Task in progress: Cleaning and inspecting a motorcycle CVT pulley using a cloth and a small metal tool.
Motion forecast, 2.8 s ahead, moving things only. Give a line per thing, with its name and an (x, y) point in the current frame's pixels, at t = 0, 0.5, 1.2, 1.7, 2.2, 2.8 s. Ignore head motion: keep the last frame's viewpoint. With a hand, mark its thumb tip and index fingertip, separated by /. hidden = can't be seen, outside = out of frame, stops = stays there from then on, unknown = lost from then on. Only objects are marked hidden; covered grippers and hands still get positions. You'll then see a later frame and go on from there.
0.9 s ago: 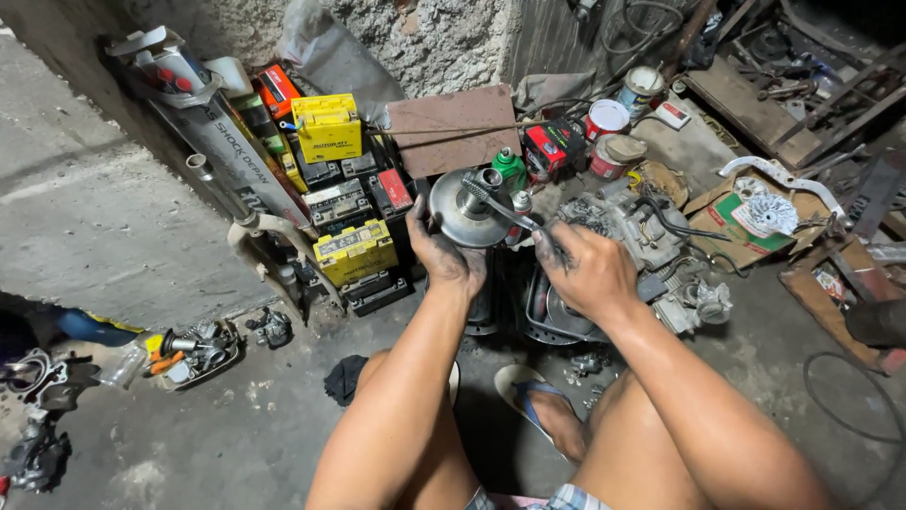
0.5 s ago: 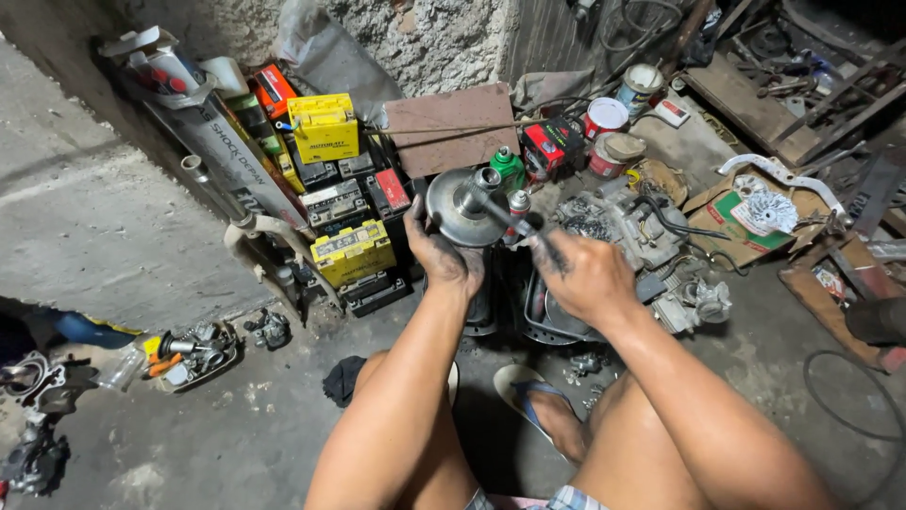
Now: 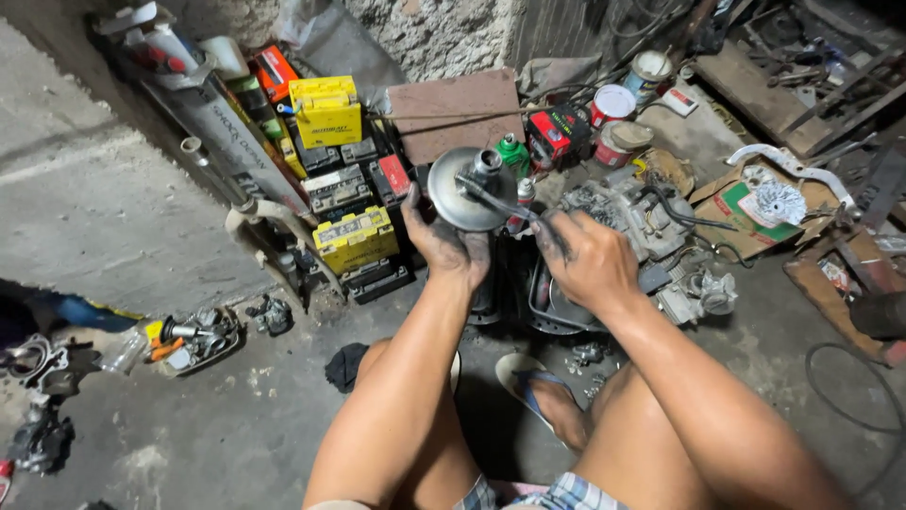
left hand: (415, 185)/(445, 174) (421, 183)/(435, 191) (415, 183)/(437, 185) (424, 182)/(441, 187) (414, 185)/(439, 181) (410, 186)/(444, 167)

